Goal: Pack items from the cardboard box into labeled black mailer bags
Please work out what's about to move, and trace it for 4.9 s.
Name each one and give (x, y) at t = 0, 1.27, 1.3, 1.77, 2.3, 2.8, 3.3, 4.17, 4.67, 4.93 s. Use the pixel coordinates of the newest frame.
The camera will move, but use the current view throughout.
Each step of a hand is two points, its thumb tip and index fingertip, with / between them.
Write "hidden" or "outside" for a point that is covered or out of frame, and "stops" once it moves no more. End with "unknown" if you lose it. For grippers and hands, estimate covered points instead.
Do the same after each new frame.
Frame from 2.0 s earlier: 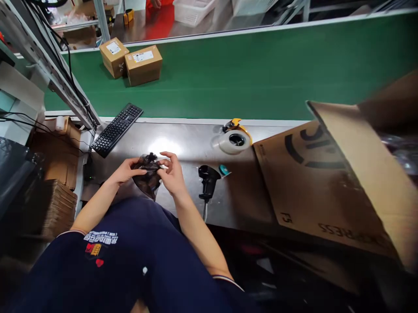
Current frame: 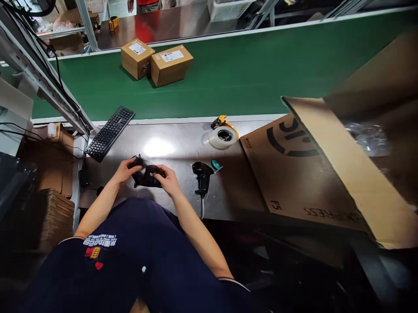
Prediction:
brown item in black mesh drawstring bag with barcode label: (147, 176) (131, 171) (131, 170) (137, 177) (141, 176) (142, 181) (138, 177) (145, 170) (145, 184) (141, 185)
left hand: (143, 168)/(141, 166) (135, 172)/(134, 167) (136, 172)/(135, 168) (138, 170)/(134, 172) (141, 174)/(136, 179) (143, 178)/(139, 179) (143, 178)/(139, 179) (147, 171)/(145, 170) (148, 181)/(144, 177) (141, 175)/(140, 177)
right hand: (152, 174)/(151, 170) (142, 172)/(141, 174) (141, 172)/(140, 174) (141, 172)/(143, 173) (145, 172)/(150, 179) (145, 171)/(149, 176) (144, 180)/(145, 182) unknown

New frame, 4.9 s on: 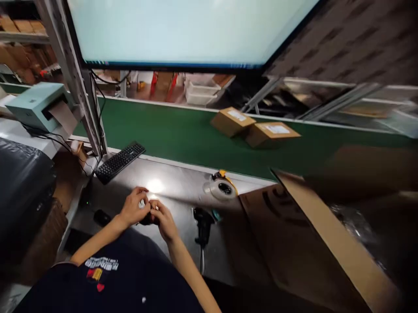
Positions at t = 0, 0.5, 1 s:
brown item in black mesh drawstring bag with barcode label: (148, 215) (153, 220) (159, 207)
left hand: (148, 205)/(147, 207) (148, 199)/(146, 200) (160, 208)/(162, 206)
right hand: (149, 210)/(154, 214) (156, 210)/(160, 217) (172, 184)/(172, 183)

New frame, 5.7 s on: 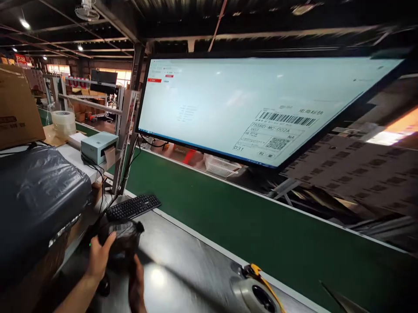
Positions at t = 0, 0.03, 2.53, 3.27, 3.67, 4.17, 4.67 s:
brown item in black mesh drawstring bag with barcode label: (121, 238) (126, 238) (104, 262) (115, 246) (115, 246) (124, 239) (137, 230)
left hand: (119, 229)/(116, 228) (123, 227)/(120, 227) (94, 251)/(89, 256) (114, 239)/(116, 239) (114, 238)/(116, 237) unknown

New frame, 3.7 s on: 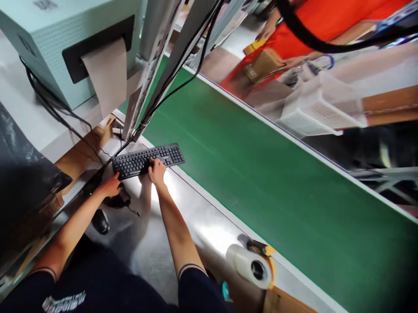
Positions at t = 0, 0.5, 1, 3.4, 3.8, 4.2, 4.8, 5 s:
brown item in black mesh drawstring bag with barcode label: (118, 197) (126, 204) (140, 216) (90, 224) (112, 218) (145, 208) (118, 212) (123, 205)
right hand: (150, 167)/(150, 160) (150, 161)/(151, 156) (151, 214)/(151, 200) (147, 170)/(145, 164) (147, 161)/(146, 157) (180, 210)/(164, 192) (154, 169)/(153, 167) (151, 158)/(151, 159)

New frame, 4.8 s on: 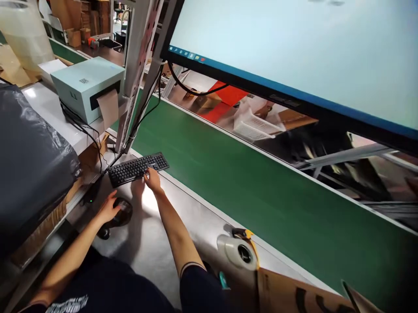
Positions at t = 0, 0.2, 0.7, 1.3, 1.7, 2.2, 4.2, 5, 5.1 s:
brown item in black mesh drawstring bag with barcode label: (119, 212) (122, 208) (124, 204) (126, 202) (137, 191) (144, 201) hidden (146, 210) (145, 208)
black keyboard: (138, 169) (138, 169) (138, 169) (138, 169) (138, 169) (138, 169) (140, 170) (140, 182) (140, 182)
left hand: (121, 207)/(122, 203) (123, 203)/(126, 203) (123, 197)/(124, 196) (122, 195)/(124, 193) (131, 187)/(129, 182) (142, 194)/(139, 188) unknown
right hand: (145, 174)/(144, 173) (142, 166)/(142, 167) (138, 180)/(137, 180) (136, 170)/(137, 171) (157, 180)/(145, 182) (168, 187)/(160, 187) (169, 164)/(172, 163) unknown

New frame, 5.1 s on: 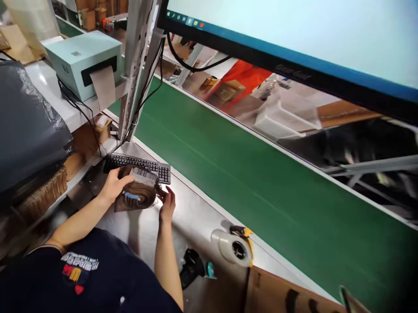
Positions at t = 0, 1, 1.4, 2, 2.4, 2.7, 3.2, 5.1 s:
brown item in black mesh drawstring bag with barcode label: (138, 189) (127, 197) (129, 197) (141, 189) (140, 190) (140, 188) (141, 190) (141, 193)
left hand: (137, 176)/(135, 172) (129, 189)/(122, 184) (130, 189)/(124, 186) (139, 180)/(135, 176) (140, 180)/(135, 175) (140, 181)/(133, 177) (140, 182)/(135, 178) (140, 185)/(135, 180)
right hand: (169, 193)/(165, 186) (165, 190)/(166, 184) (159, 183)/(161, 179) (159, 174)/(161, 172) (168, 178)/(171, 175) (165, 177)/(167, 173) (165, 177)/(167, 174) (165, 181)/(168, 179)

